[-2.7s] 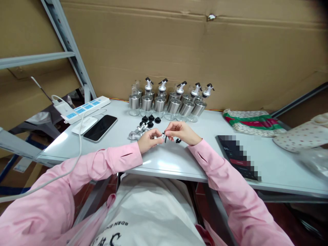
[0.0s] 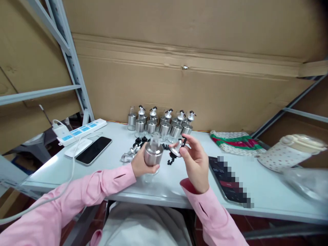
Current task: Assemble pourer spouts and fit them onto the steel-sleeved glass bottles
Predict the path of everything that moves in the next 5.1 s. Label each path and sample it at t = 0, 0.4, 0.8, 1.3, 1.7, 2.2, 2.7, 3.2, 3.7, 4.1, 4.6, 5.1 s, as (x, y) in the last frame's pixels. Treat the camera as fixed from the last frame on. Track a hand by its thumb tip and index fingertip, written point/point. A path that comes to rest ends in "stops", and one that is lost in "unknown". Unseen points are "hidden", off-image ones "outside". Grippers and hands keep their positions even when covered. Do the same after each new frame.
steel-sleeved glass bottle: (152, 156) (157, 164) (157, 165) (157, 165) (157, 166) (158, 167) (139, 131) (128, 127) stops
silver pourer spout with black lever: (177, 148) (172, 140) (168, 139) (163, 144) (161, 144) (162, 148) (129, 105) (126, 111) (129, 110) stops
silver pourer spout body: hidden hidden hidden hidden hidden hidden hidden hidden hidden hidden (125, 158) (132, 162)
left hand: (159, 165)/(155, 149) (160, 178)/(159, 160) (161, 179)/(160, 162) (162, 180)/(160, 164) (162, 181)/(161, 166) (163, 183)/(164, 165) (146, 139)/(140, 127) (131, 130)/(125, 123) (131, 131)/(125, 122) (125, 140)/(128, 137) (127, 161)/(125, 154) (132, 169)/(130, 166)
right hand: (181, 147)/(183, 135) (175, 142)/(177, 129) (170, 142)/(172, 128) (167, 147)/(165, 132) (165, 144)/(160, 133) (165, 149)/(160, 137) (206, 160)/(201, 136) (184, 173)/(176, 161) (167, 176)/(162, 169) (174, 182)/(169, 178) stops

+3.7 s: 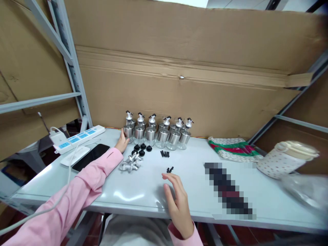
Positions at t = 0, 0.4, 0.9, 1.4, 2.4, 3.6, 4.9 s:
silver pourer spout body: hidden hidden (123, 165) (131, 170) (154, 174) (156, 170) (158, 172)
left hand: (130, 138)/(124, 128) (124, 147)/(127, 144) (125, 169)/(123, 162) (131, 178)/(129, 175) (150, 185)/(157, 178) (149, 182)/(158, 171) (153, 184)/(160, 169)
right hand: (167, 185)/(162, 177) (174, 192)/(169, 187) (174, 192)/(169, 188) (175, 192)/(171, 187) (168, 179)/(167, 174) (164, 172)/(160, 164) (155, 179)/(163, 169)

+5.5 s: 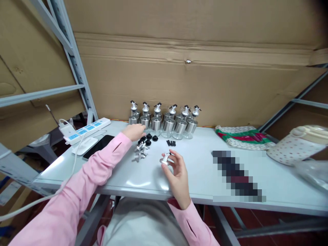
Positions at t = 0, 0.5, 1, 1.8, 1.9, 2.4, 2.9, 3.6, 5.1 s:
silver pourer spout body: (165, 159) (167, 131) (164, 135) (161, 141) (161, 141) (162, 143) (162, 146) (161, 143) (155, 141)
round black stopper: (142, 135) (142, 134) (159, 140) (159, 147) (158, 147) (160, 149) (161, 150) (160, 151) (156, 143)
left hand: (144, 135)/(144, 131) (142, 135)/(143, 134) (157, 145)/(158, 142) (161, 155)/(162, 138) (161, 155)/(163, 139) (161, 155)/(164, 141) (161, 157)/(164, 145) (161, 157)/(165, 147) (159, 149)/(158, 141)
right hand: (164, 164)/(170, 153) (164, 136)/(168, 126) (168, 139)/(169, 130) (163, 149)/(159, 136) (164, 149)/(159, 137) (165, 139)/(163, 136) (163, 141)/(161, 140) (164, 139)/(162, 138) (159, 144)/(158, 139)

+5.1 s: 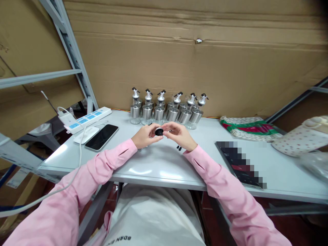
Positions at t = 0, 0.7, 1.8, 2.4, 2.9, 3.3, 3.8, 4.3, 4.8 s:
black plastic lever: hidden hidden hidden (177, 133) (176, 134) (164, 137) (164, 132) (164, 129) (163, 135)
left hand: (162, 138)/(161, 130) (158, 138)/(161, 133) (159, 133)/(163, 123) (155, 132)/(163, 128) (157, 132)/(157, 128) (158, 134)/(161, 131) (161, 135)/(159, 134) (160, 133)/(157, 129) (164, 144)/(158, 134)
right hand: (163, 133)/(162, 128) (162, 138)/(164, 132) (162, 133)/(163, 134) (182, 130)/(181, 131) (180, 133)/(179, 134) (168, 139)/(168, 137) (166, 134)/(166, 131) (166, 130)/(166, 128) (166, 133)/(162, 131)

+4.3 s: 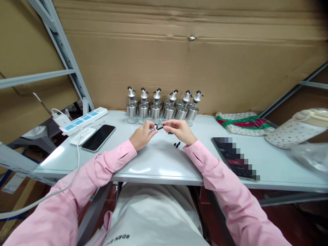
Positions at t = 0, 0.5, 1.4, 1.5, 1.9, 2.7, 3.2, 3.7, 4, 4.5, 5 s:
silver pourer spout body: (154, 128) (154, 134) (154, 136) (155, 136) (156, 136) (161, 123) (218, 87) (200, 93) (236, 75) (197, 107) (179, 113)
black plastic lever: (160, 128) (160, 133) (159, 134) (159, 135) (159, 135) (167, 124) (218, 84) (236, 75) (248, 69) (207, 101) (188, 110)
steel-sleeved glass bottle: hidden hidden hidden hidden hidden (191, 104) (191, 104) (191, 104) (215, 85) (172, 137) (164, 146)
left hand: (157, 131)/(154, 127) (161, 142)/(155, 132) (161, 146)/(153, 134) (161, 146)/(153, 135) (162, 143)/(154, 135) (157, 133)/(155, 120) (162, 143)/(166, 134) (163, 147)/(167, 138) (158, 141)/(161, 127) (168, 157)/(160, 120) (168, 161)/(168, 148)
right hand: (163, 129)/(162, 126) (162, 131)/(159, 129) (160, 135)/(157, 132) (160, 137)/(157, 133) (160, 137)/(160, 132) (168, 123)/(167, 120) (220, 80)/(215, 82) (196, 97)/(196, 96) (227, 75)/(230, 72) (186, 114)/(185, 111) (177, 119)/(173, 109)

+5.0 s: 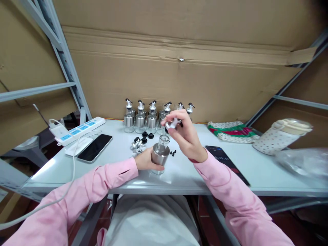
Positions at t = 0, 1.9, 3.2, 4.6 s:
silver pourer spout body: (172, 125) (199, 109) (186, 106) (186, 106)
black plastic lever: (179, 122) hidden (186, 102) (186, 102)
steel-sleeved glass bottle: (160, 155) (190, 127) (183, 118) (183, 118)
silver pourer spout body: hidden hidden (142, 149) (156, 152)
left hand: (164, 170)/(164, 157) (166, 172)/(167, 155) (165, 171)/(167, 167) (161, 147)/(160, 153)
right hand: (171, 129)/(167, 121) (198, 106)/(200, 101) (145, 149)/(145, 148) (167, 151)/(167, 150)

